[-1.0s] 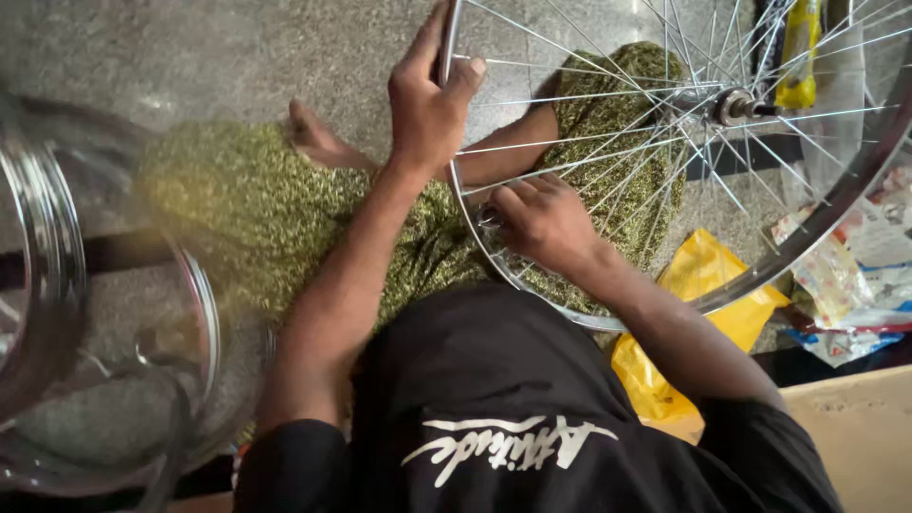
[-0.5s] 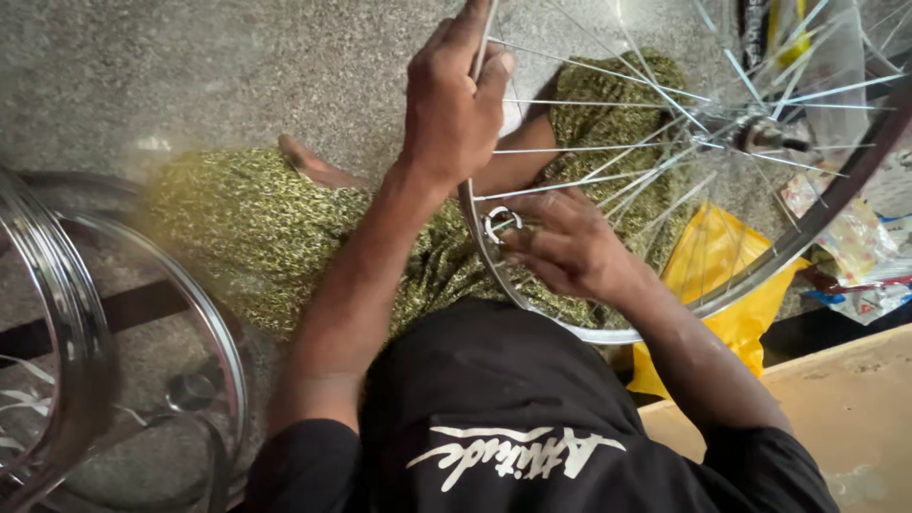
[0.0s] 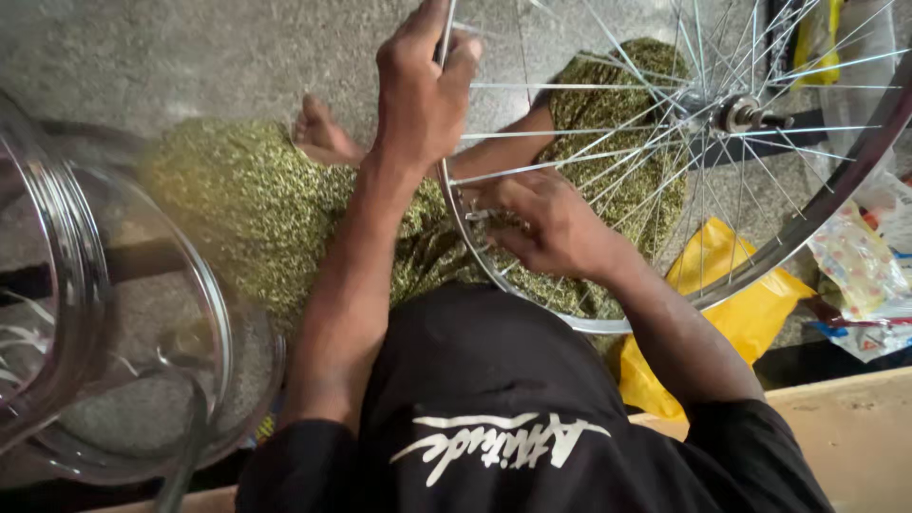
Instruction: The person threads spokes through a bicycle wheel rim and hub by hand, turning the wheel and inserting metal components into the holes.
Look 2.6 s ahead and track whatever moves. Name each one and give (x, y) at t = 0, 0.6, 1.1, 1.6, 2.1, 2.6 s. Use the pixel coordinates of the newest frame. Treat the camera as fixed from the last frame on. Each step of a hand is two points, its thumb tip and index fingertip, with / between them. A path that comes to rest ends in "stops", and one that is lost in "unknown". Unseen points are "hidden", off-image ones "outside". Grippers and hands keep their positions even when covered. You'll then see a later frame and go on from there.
silver spoked bicycle wheel: (698, 114) (700, 107) (688, 109) (696, 121) (703, 102) (689, 96)
small round metal spoke wrench: (477, 218) (491, 220) (516, 217) (501, 220) (503, 221) (511, 216)
left hand: (471, 44)/outside (473, 66)/outside (488, 99)/(452, 36) (499, 81)/(479, 10) (490, 84)/(464, 15) (514, 74)/outside
right hand: (492, 235)/(481, 204) (503, 243)/(513, 230) (511, 237)/(520, 223) (523, 245)/(504, 232) (517, 242)/(520, 230) (519, 215)/(514, 187)

